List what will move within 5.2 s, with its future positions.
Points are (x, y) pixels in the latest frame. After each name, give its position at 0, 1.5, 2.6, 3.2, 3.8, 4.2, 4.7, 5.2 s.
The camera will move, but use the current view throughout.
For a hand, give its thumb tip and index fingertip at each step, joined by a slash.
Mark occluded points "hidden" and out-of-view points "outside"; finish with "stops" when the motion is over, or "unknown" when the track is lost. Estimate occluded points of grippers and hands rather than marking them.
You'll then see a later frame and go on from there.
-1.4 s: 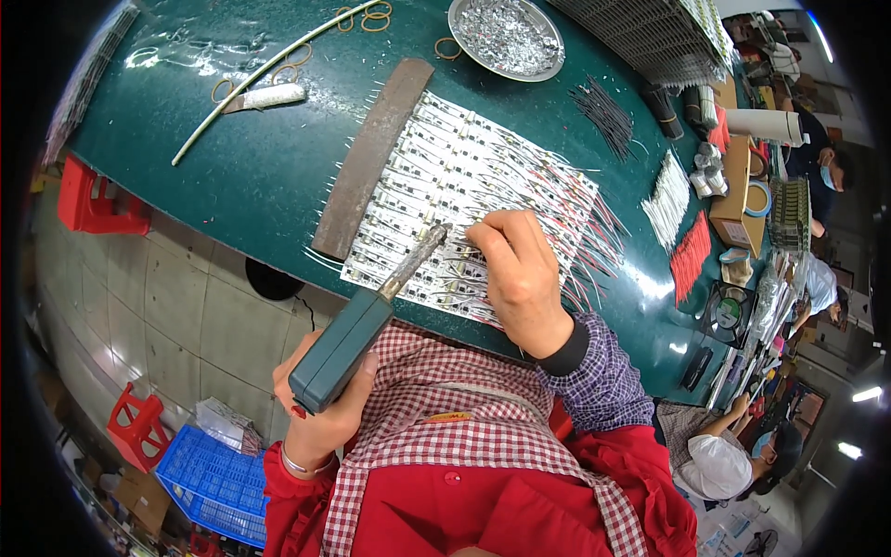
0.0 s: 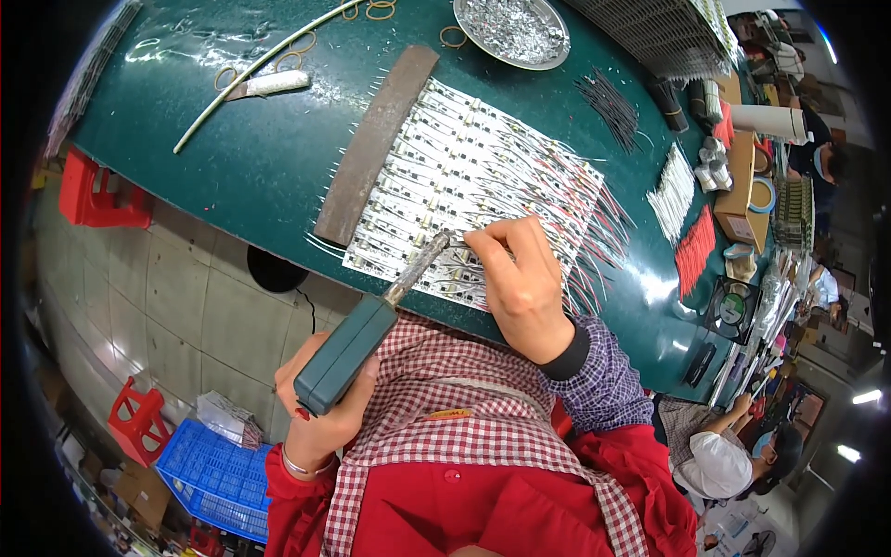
dark green soldering gun: (363, 331) (358, 347) (357, 350) (347, 355) (358, 362) (355, 364) (345, 370) (353, 378)
small bunch of white wires: (464, 238) (454, 255) (456, 253) (454, 261) (449, 268) (448, 267) (447, 276) (443, 282)
left hand: (370, 364)/(360, 345) (367, 379)/(355, 362) (366, 381)/(354, 362) (360, 385)/(348, 365) (365, 389)/(355, 375) (363, 392)/(353, 377) (357, 400)/(344, 381) (360, 403)/(351, 389)
right hand: (491, 262)/(476, 235) (486, 278)/(465, 255) (481, 277)/(466, 254) (479, 281)/(466, 261) (477, 288)/(460, 271) (477, 289)/(459, 271) (475, 295)/(459, 279) (472, 298)/(456, 287)

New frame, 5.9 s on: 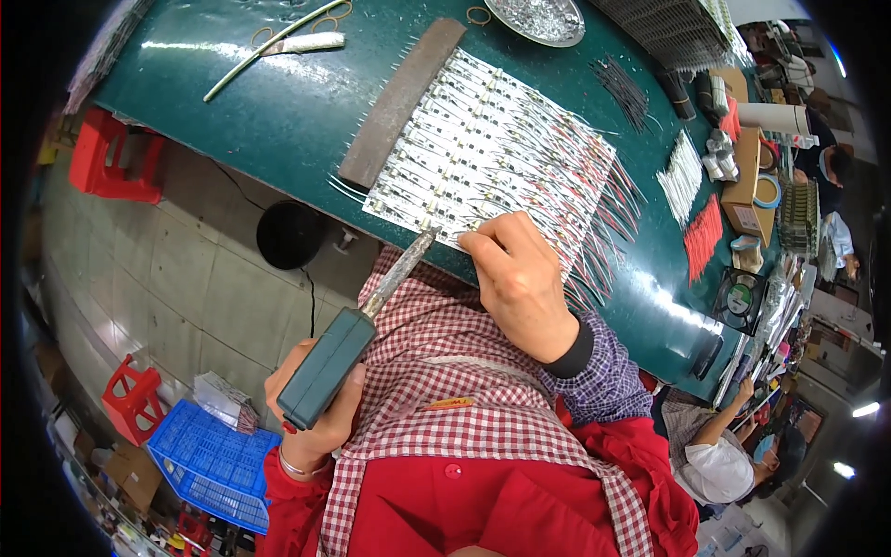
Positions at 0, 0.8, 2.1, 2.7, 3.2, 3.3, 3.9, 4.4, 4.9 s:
dark green soldering gun: (347, 340) (360, 334) (316, 63) (287, 102) (322, 95) (333, 86) (308, 102) (301, 134) (363, 136)
small bunch of white wires: (459, 237) (458, 238) (680, 180) hidden hidden hidden hidden hidden hidden
small bunch of red wires: hidden hidden hidden hidden (698, 210) (700, 211) (716, 217) (653, 169) (524, 103)
left hand: (355, 369)/(345, 352) (365, 362)/(356, 348) (350, 116)/(338, 80) (312, 155)/(308, 123) (360, 144)/(342, 87) (380, 144)/(355, 71) (336, 159)/(330, 123) (331, 194)/(319, 139) (385, 194)/(365, 149)
right hand: (486, 260)/(471, 245) (478, 254)/(468, 242) (682, 188)/(683, 185) (691, 191)/(692, 185) (694, 216)/(698, 211) (695, 217)/(698, 213) (713, 225)/(713, 220) (624, 151)/(623, 144) (548, 123)/(538, 102)

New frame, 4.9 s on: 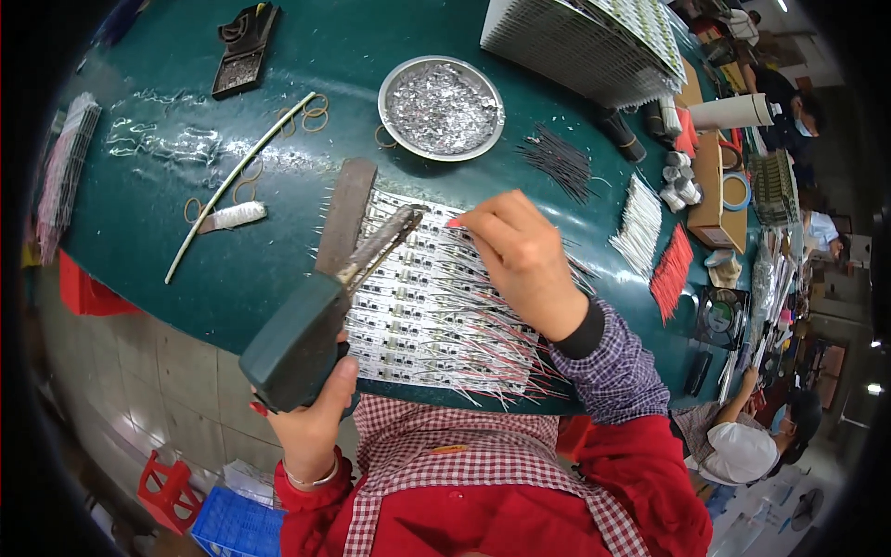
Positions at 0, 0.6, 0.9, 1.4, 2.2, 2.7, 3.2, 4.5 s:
dark green soldering gun: (313, 313) (367, 303) (368, 304) (369, 305) (356, 321) (369, 323) (352, 334) (355, 347)
small bunch of red wires: (455, 223) (450, 231) (450, 230) (445, 231) (449, 244) (446, 246) (446, 246) (443, 260)
left hand: (347, 364)/(319, 323) (383, 346)/(367, 331) (383, 346)/(369, 328) (383, 344)/(370, 331) (365, 362)/(350, 342) (376, 365)/(365, 348) (364, 375)/(348, 354) (367, 385)/(356, 366)
right hand: (484, 236)/(468, 222) (478, 252)/(462, 229) (476, 251)/(461, 230) (474, 251)/(459, 227) (476, 264)/(464, 237) (473, 268)/(460, 239) (471, 267)/(460, 242) (462, 279)/(455, 257)

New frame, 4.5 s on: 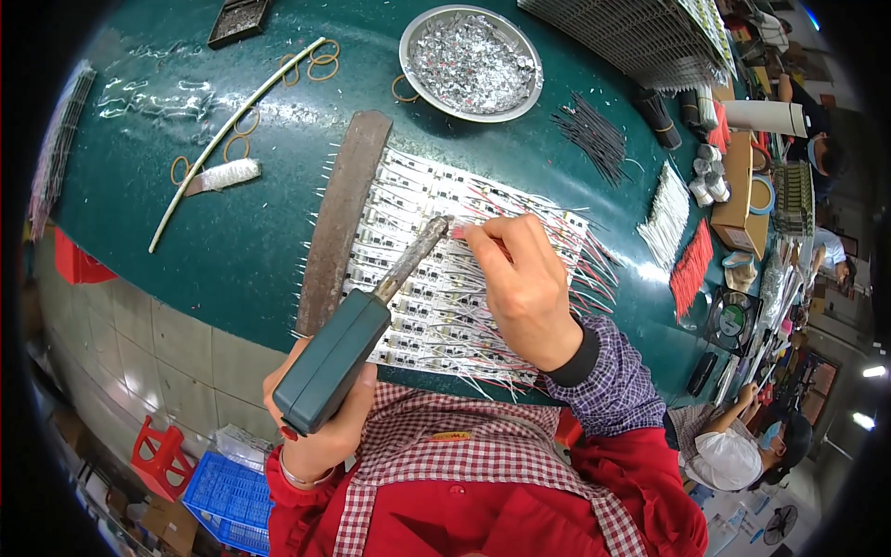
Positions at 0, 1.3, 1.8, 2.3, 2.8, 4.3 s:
small bunch of red wires: (461, 233) (454, 250) stops
left hand: (367, 369)/(355, 348) (368, 385)/(359, 365) stops
right hand: (480, 255)/(475, 230) (484, 275)/(470, 249) stops

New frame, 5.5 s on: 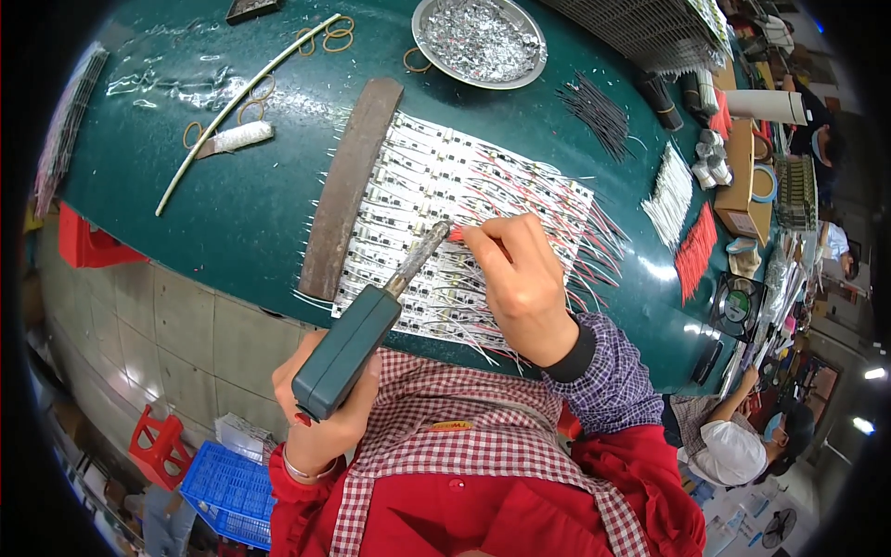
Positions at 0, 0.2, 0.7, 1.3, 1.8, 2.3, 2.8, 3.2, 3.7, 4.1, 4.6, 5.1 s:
dark green soldering gun: (366, 322) (358, 323) (348, 336) (360, 338) (347, 345) (347, 353) (355, 352) (349, 356) (349, 356) (357, 352) (351, 356) (344, 366)
small bunch of red wires: (457, 234) (457, 234) (452, 253) (450, 250) (450, 249) (444, 268) (447, 266) (448, 268) (447, 267) (448, 268) (450, 266) (446, 281)
left hand: (370, 363)/(362, 343) (368, 367)/(359, 347) (359, 378)/(345, 355) (368, 377)/(358, 359) (359, 386)/(345, 365) (358, 391)/(347, 371) (364, 391)/(355, 375) (362, 393)/(351, 379) (361, 395)/(349, 378) (365, 390)/(357, 372) (361, 392)/(351, 376) (356, 403)/(345, 383)
right hand: (483, 256)/(473, 231) (483, 256)/(471, 232) (481, 278)/(471, 247) (480, 274)/(467, 246) (476, 272)/(465, 247) (474, 289)/(462, 266) (477, 289)/(462, 265) (475, 289)/(461, 265) (470, 287)/(462, 267) (471, 289)/(463, 269) (474, 289)/(461, 266) (469, 299)/(463, 280)

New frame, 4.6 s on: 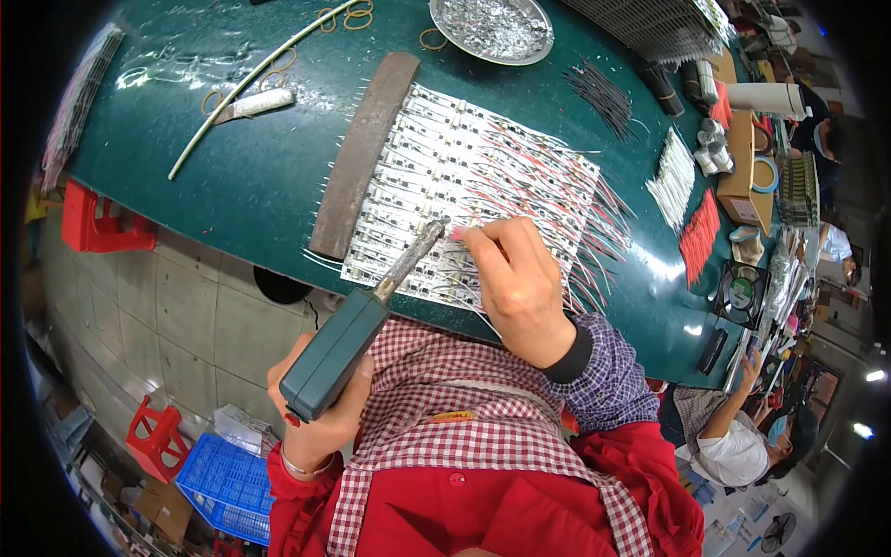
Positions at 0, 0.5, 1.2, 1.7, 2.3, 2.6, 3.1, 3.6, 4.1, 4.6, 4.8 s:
dark green soldering gun: (355, 324) (347, 337) (360, 338) (350, 345) (356, 354) (358, 354) (346, 358) (348, 368) (354, 367) (340, 373) (335, 375)
small bunch of red wires: (458, 234) (454, 249) (451, 250) (450, 251) (445, 268) (444, 267) (443, 267) (439, 284) (439, 283) (439, 285) (455, 298)
left hand: (364, 363)/(354, 345) (358, 376)/(347, 354) (366, 374)/(356, 356) (362, 383)/(348, 363) (361, 388)/(352, 369) (366, 386)/(354, 371) (357, 394)/(344, 374) (355, 401)/(343, 380) (361, 400)/(350, 383) (350, 405)/(339, 388) (347, 406)/(335, 388)
right hand: (482, 259)/(469, 234) (477, 268)/(471, 247) (477, 273)/(466, 251) (473, 271)/(467, 249) (468, 285)/(461, 265) (471, 288)/(459, 265) (471, 285)/(457, 264) (462, 292)/(450, 282) (463, 294)/(448, 281) (466, 297)/(452, 283) (476, 301)/(468, 291)

